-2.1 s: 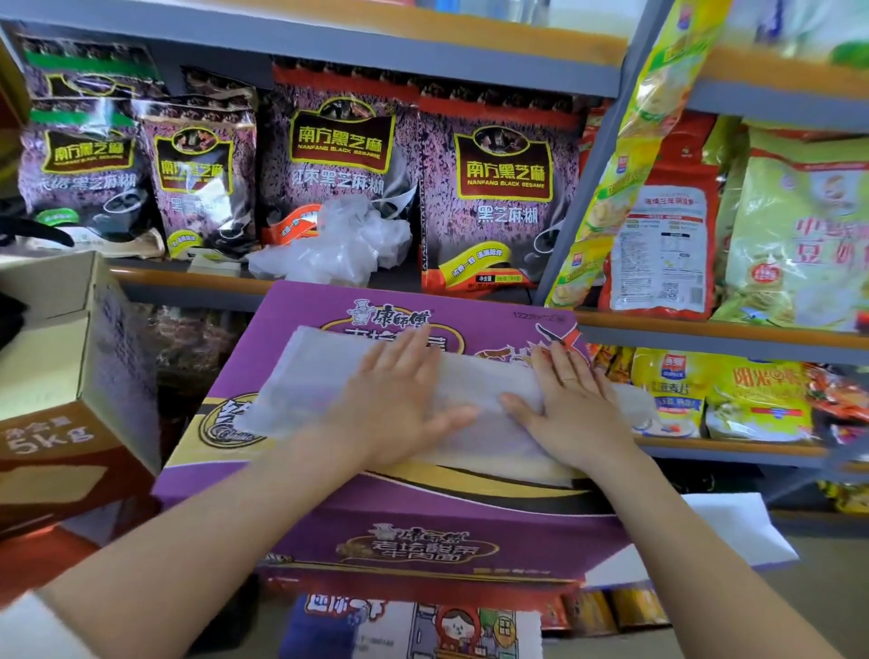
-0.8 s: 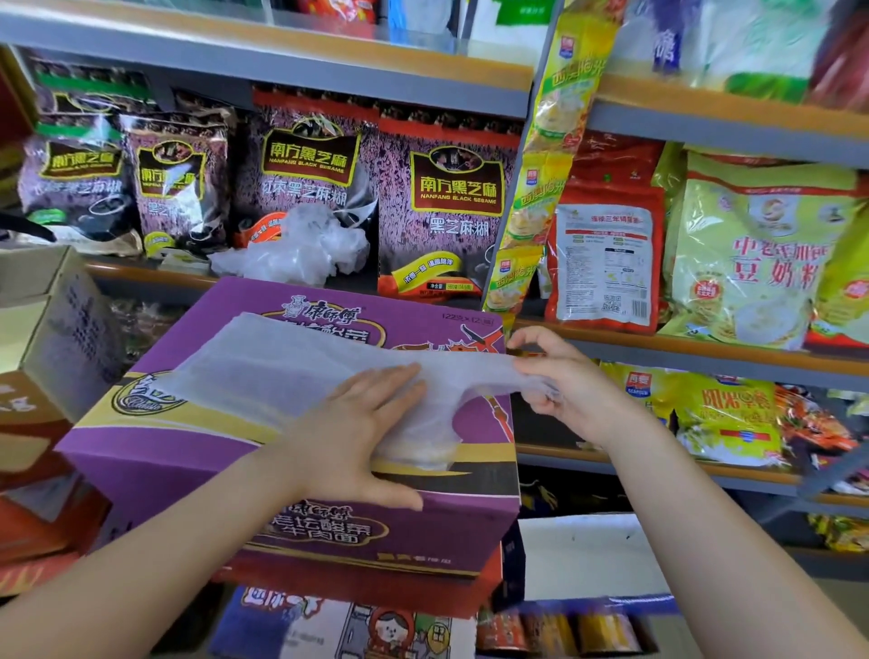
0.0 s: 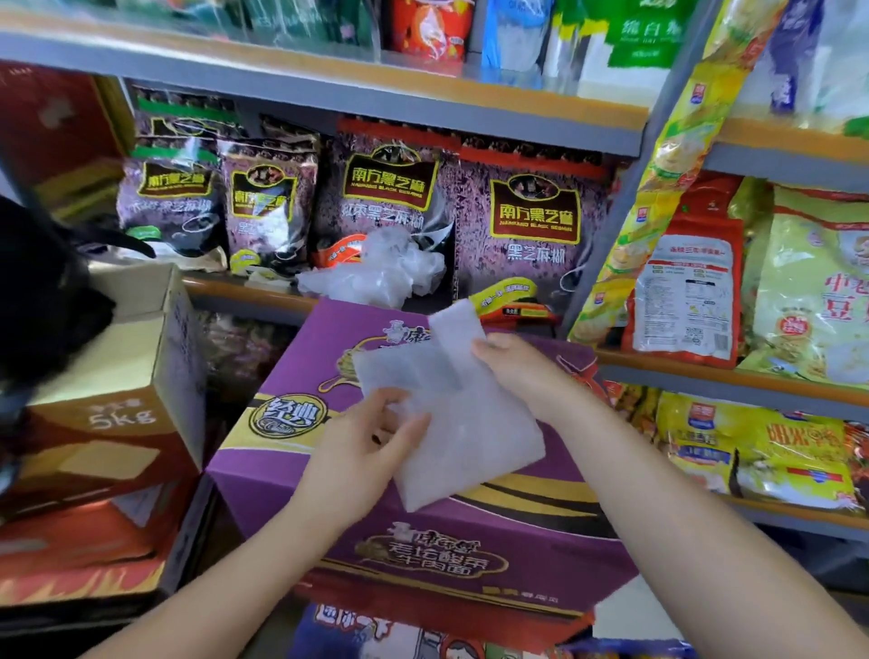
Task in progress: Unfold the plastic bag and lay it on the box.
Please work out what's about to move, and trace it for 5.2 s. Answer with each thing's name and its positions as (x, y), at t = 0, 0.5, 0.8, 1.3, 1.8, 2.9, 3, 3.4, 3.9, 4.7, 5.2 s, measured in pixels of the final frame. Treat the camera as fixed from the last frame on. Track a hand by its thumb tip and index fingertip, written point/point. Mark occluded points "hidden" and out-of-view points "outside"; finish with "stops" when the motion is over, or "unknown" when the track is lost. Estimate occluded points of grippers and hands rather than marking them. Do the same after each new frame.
small flat translucent plastic bag: (451, 412) (442, 416) (442, 426) (445, 424) (427, 430) (412, 419) (415, 417) (440, 432) (418, 417) (425, 407) (431, 409)
left hand: (428, 418)/(415, 408) (409, 448)/(428, 431) (442, 430)/(405, 412) (438, 448)/(415, 372) (441, 471)/(407, 371) (404, 475)/(408, 360) (403, 475)/(407, 360) (414, 481)/(431, 436) (381, 522)/(413, 458) (379, 428)/(383, 441) (387, 396)/(362, 405)
right hand: (462, 342)/(462, 365) (468, 352)/(477, 360) (485, 378)/(486, 395) (478, 350)/(493, 357) (421, 394)/(461, 351) (413, 415)/(441, 372) (426, 413)/(455, 371) (442, 382)/(478, 349) (413, 493)/(440, 411) (453, 510)/(453, 431) (478, 394)/(495, 430)

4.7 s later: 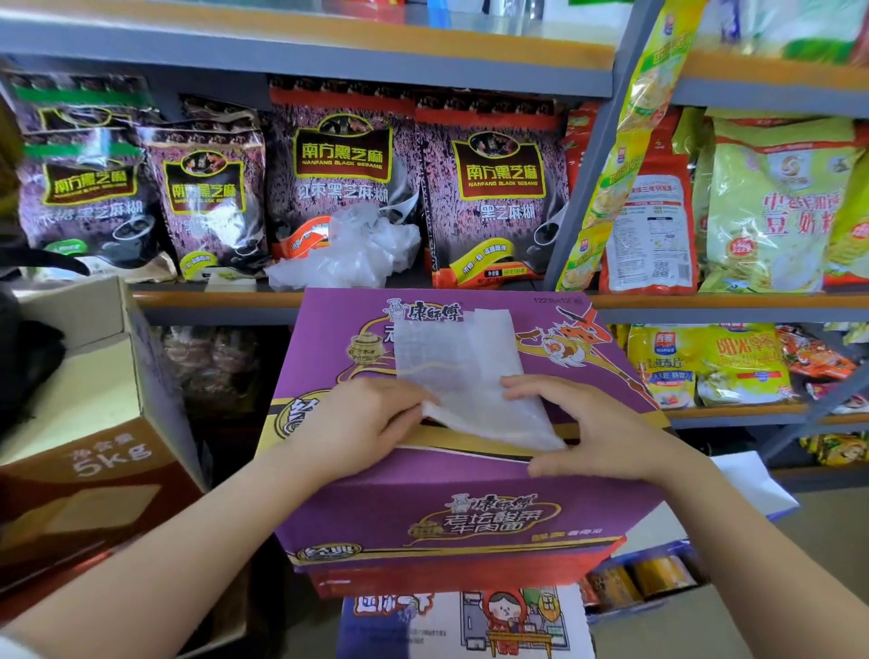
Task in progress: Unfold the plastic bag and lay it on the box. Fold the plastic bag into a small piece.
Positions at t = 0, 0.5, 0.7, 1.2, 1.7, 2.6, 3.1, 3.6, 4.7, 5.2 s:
small flat translucent plastic bag: (464, 376) (465, 378) (465, 382) (477, 383) (472, 385) (471, 387) (458, 386) (512, 433) (700, 490) (643, 520)
left hand: (425, 406)/(424, 419) (417, 374)/(395, 388) (417, 354)/(400, 365) (441, 390)/(421, 372) (462, 403)/(429, 340) (490, 364)/(468, 315) (444, 407)/(431, 338) (487, 501)/(464, 422) (636, 472)/(624, 469) (612, 482)/(602, 478)
right hand: (518, 469)/(495, 395) (505, 355)/(531, 386) (513, 347)/(519, 368) (487, 335)/(502, 350) (478, 349)/(476, 351) (473, 370)/(472, 328) (490, 362)/(484, 322) (539, 491)/(514, 373) (716, 475)/(713, 481) (650, 505)/(654, 511)

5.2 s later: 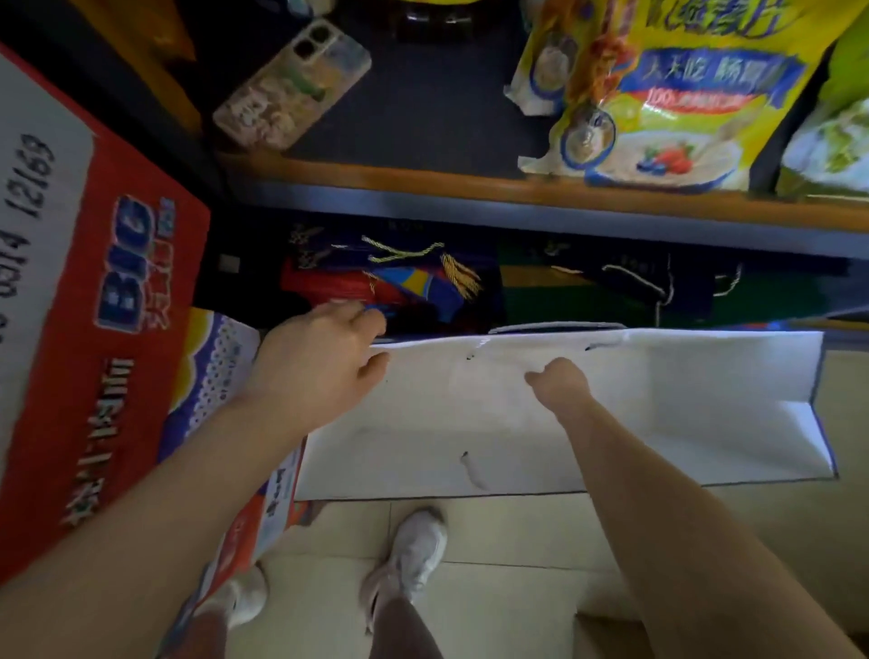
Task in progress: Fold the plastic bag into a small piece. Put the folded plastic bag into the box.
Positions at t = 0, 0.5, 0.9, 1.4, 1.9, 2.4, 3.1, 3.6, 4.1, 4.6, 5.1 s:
left hand: (379, 355)/(364, 339) (316, 338)/(310, 294) unknown
right hand: (529, 372)/(539, 380) (559, 335)/(551, 346) unknown

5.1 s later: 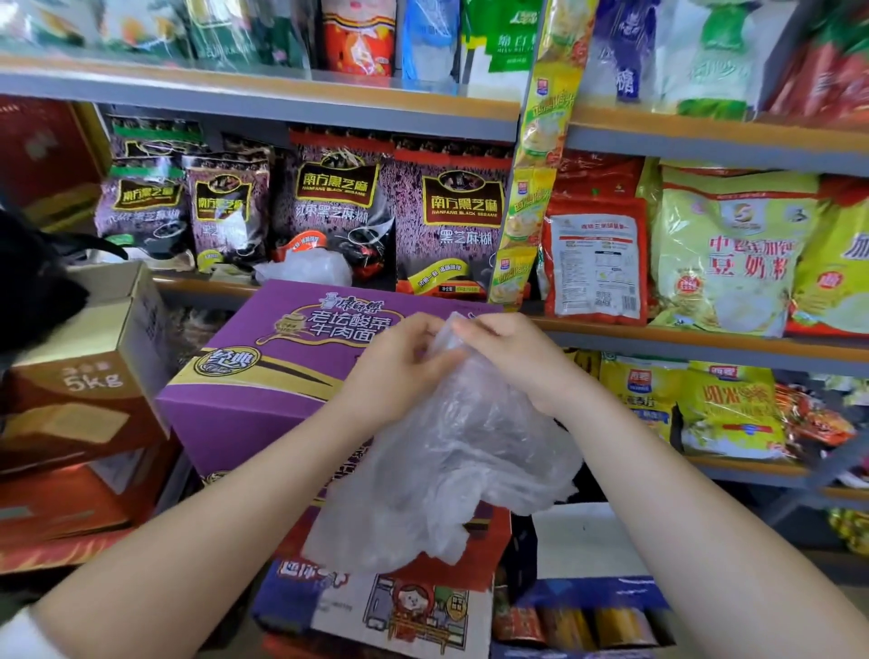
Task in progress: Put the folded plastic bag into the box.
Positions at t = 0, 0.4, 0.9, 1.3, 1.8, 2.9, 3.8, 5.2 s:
large crumpled translucent plastic bag: (445, 455) (414, 454) (432, 486) (415, 487) (401, 491) (398, 440) (357, 311) (355, 296)
left hand: (471, 352)/(459, 343) (364, 342)/(372, 345) (460, 392)/(444, 382) (435, 383)/(422, 384) (450, 389)/(424, 403) (404, 320)/(398, 293) (309, 242)/(291, 239) (309, 275)/(312, 278)
right hand: (446, 317)/(453, 355) (491, 416)/(482, 393) (498, 435)/(495, 369) (544, 379)/(530, 391) (501, 371)/(490, 376) (416, 337)/(415, 304) (320, 327)/(324, 269) (369, 300)/(371, 269)

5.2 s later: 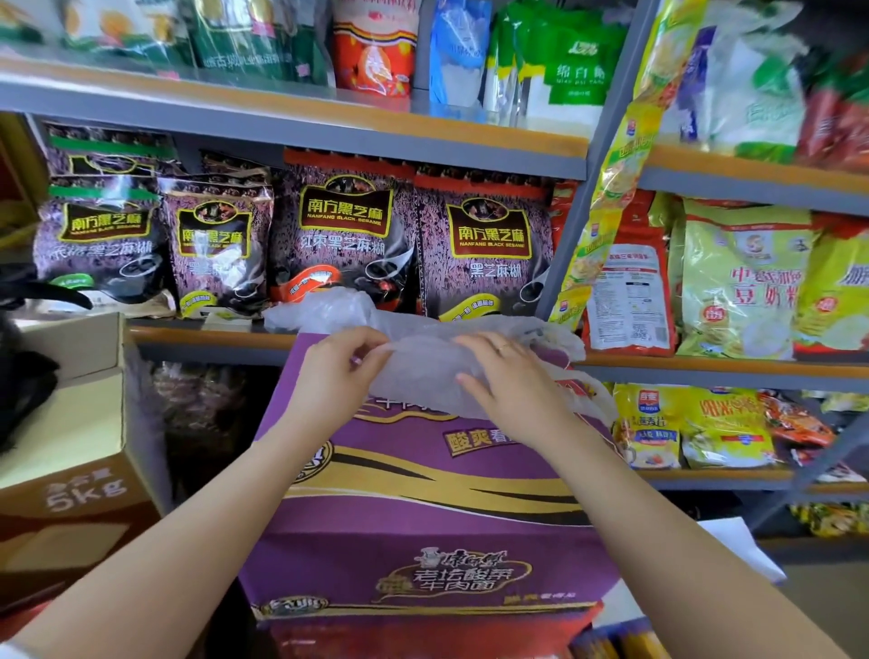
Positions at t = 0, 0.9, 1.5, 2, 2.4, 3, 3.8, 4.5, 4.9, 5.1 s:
large crumpled translucent plastic bag: (441, 364) (436, 369) (439, 363) (470, 377) (473, 375) (496, 375) (457, 497) (457, 504) (455, 489) (456, 476)
left hand: (388, 343)/(388, 345) (324, 378)/(344, 377) (474, 409)/(467, 373) (438, 382)/(437, 380) (452, 393)/(471, 388) (465, 409)/(464, 394) (275, 434)/(341, 431) (320, 424)/(325, 435) (316, 393)/(315, 413) (316, 382)/(318, 404)
right hand: (461, 369)/(455, 330) (510, 396)/(501, 389) (552, 417)/(550, 396) (575, 417)/(567, 372) (534, 419)/(525, 406) (518, 421)/(517, 370) (420, 363)/(422, 375) (440, 376)/(414, 361) (446, 355)/(444, 363) (448, 340)/(449, 346)

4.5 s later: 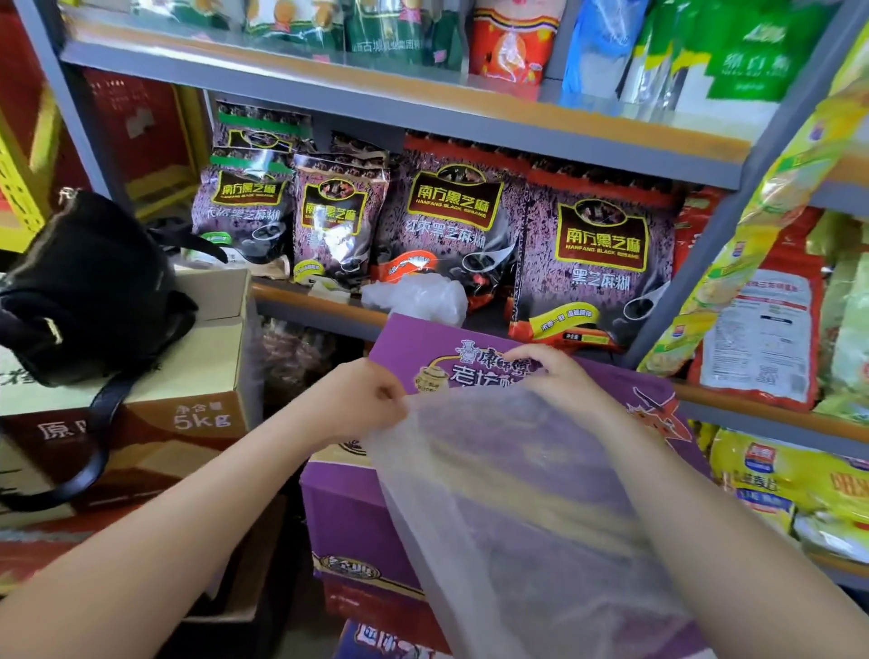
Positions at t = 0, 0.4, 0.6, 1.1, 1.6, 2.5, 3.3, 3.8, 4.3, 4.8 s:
large crumpled translucent plastic bag: (523, 516) (523, 501) (526, 487) (502, 452) (498, 440) (472, 482) (449, 474) (466, 486) (482, 501) (469, 487)
left hand: (402, 403)/(405, 415) (403, 372)/(399, 392) (405, 363)/(403, 384) (451, 370)/(434, 380) (428, 351)/(412, 369) (512, 363)/(492, 358) (472, 340)/(443, 347) (503, 369)/(487, 359) (497, 361)/(476, 355) (617, 392)/(583, 399)
right hand: (525, 381)/(500, 360) (535, 360)/(532, 368) (540, 345)/(541, 352) (514, 300)/(504, 271) (472, 267)/(479, 264) (529, 404)/(533, 375) (573, 396)/(601, 409) (497, 365)/(499, 374) (602, 406)/(646, 423) (659, 384)/(640, 390)

